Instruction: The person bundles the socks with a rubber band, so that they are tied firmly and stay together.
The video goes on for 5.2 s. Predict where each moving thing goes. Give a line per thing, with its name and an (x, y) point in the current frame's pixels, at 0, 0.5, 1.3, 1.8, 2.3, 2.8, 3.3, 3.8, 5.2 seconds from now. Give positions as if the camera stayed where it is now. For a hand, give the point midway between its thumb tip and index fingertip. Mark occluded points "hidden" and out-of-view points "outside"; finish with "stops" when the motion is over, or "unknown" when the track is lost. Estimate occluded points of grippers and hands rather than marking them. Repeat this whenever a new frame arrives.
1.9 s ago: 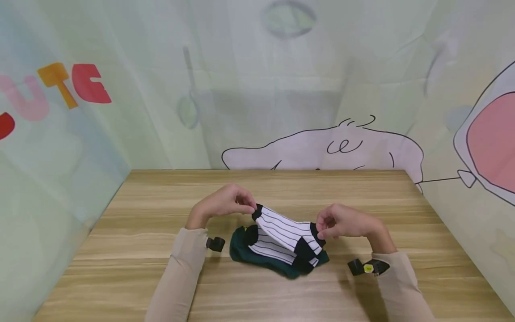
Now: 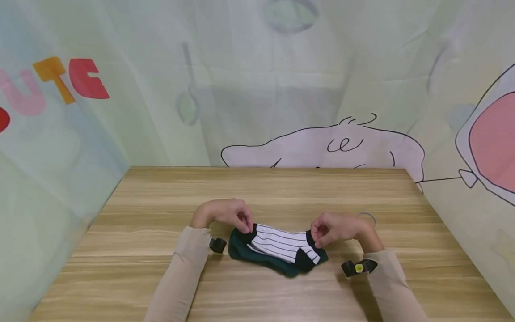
stack of striped and dark green socks: (278, 246) (278, 246) (276, 245) (271, 239) stops
left hand: (240, 230) (240, 231) (239, 227) (237, 218) (237, 215) (244, 212) (249, 211) (257, 215) (277, 226)
right hand: (307, 243) (306, 243) (302, 240) (296, 236) (293, 232) (300, 225) (308, 218) (314, 215) (335, 207)

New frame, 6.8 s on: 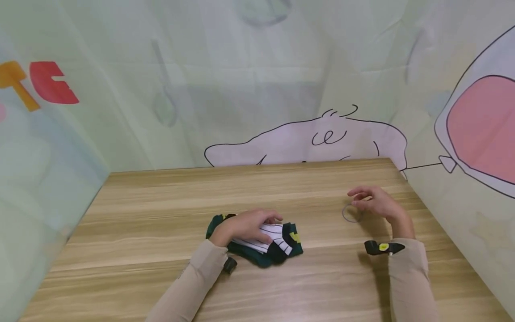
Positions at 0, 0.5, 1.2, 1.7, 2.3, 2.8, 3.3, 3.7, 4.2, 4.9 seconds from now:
thin blue rubber band: (352, 213) (352, 213) (351, 213) (351, 213) (350, 213) (336, 201) (329, 199) (325, 198) (323, 197) (320, 197)
right hand: (339, 199) (340, 203) (340, 205) (341, 208) (339, 206) (332, 197) (325, 192) (321, 190) (316, 187) (308, 190)

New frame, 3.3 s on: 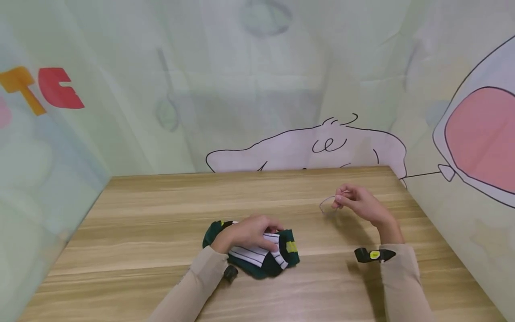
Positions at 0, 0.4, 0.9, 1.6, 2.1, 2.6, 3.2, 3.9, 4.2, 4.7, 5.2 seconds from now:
stack of striped and dark green socks: (253, 250) (253, 251) (251, 250) (251, 245) (252, 239) (252, 231) (251, 227) (251, 227) (251, 224) (252, 223) (255, 223)
thin blue rubber band: (329, 205) (325, 204) (323, 203) (321, 203) (315, 204) (315, 203) (314, 204) (306, 198) (302, 200) (293, 210) (285, 215)
left hand: (272, 239) (269, 240) (266, 238) (263, 229) (261, 221) (258, 213) (256, 209) (254, 207) (254, 205) (256, 203) (258, 202)
right hand: (325, 198) (321, 196) (316, 193) (309, 196) (304, 198) (299, 198) (296, 198) (290, 195) (286, 195) (276, 205) (269, 210)

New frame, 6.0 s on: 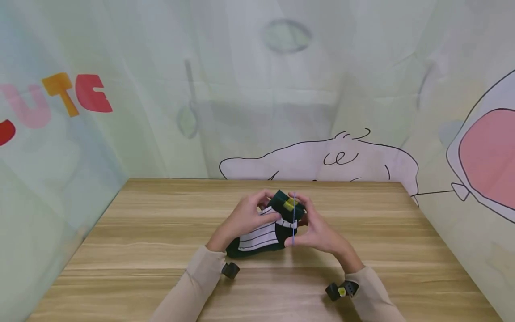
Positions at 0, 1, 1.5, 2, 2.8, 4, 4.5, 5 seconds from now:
stack of striped and dark green socks: (266, 230) (269, 238) (268, 241) (266, 242) (273, 229) (271, 232) (271, 235) (272, 237)
thin blue rubber band: (294, 221) (289, 221) (285, 225) (280, 229) (293, 216) (288, 228) stops
left hand: (270, 208) (277, 223) (276, 229) (274, 222) (270, 209) (274, 218) (277, 220) (275, 222)
right hand: (277, 215) (274, 218) (270, 224) (267, 227) (280, 213) (274, 224) stops

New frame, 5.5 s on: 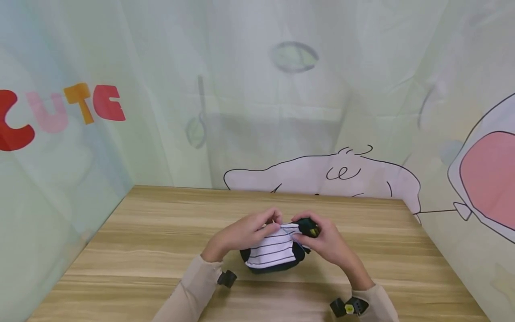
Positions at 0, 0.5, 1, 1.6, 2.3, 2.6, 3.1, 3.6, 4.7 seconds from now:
stack of striped and dark green socks: (278, 245) (278, 245) (280, 245) (277, 249) (271, 236) (264, 232) (264, 226) (263, 223) (267, 213)
thin blue rubber band: (290, 235) (287, 235) (294, 239) (295, 248) (292, 238) (288, 230) (291, 224) (294, 228) (326, 227)
left hand: (270, 224) (270, 223) (280, 226) (285, 226) (271, 212) (265, 209) (260, 202) (258, 199) (252, 189)
right hand: (283, 228) (282, 228) (282, 229) (280, 230) (284, 224) (287, 221) (292, 225) (307, 240) (325, 203)

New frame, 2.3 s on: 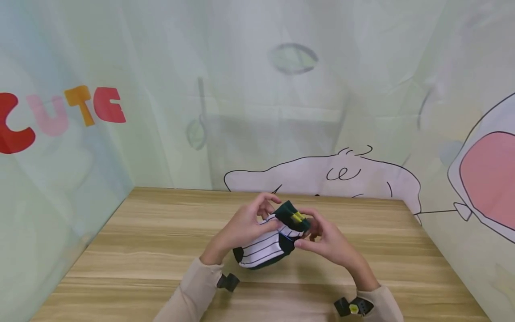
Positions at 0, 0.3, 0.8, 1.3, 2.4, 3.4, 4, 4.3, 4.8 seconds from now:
stack of striped and dark green socks: (271, 237) (265, 232) (264, 227) (263, 224) (267, 214) (270, 225) (268, 239) (267, 243) (264, 252)
thin blue rubber band: (292, 239) (289, 231) (291, 225) (294, 229) (326, 228) (317, 214) (314, 215) (310, 219) (301, 223)
left hand: (271, 213) (266, 210) (261, 203) (258, 200) (252, 190) (262, 196) (271, 205) (272, 206) (275, 212)
right hand: (284, 225) (287, 221) (293, 226) (308, 241) (325, 204) (313, 198) (295, 206) (290, 210) (279, 222)

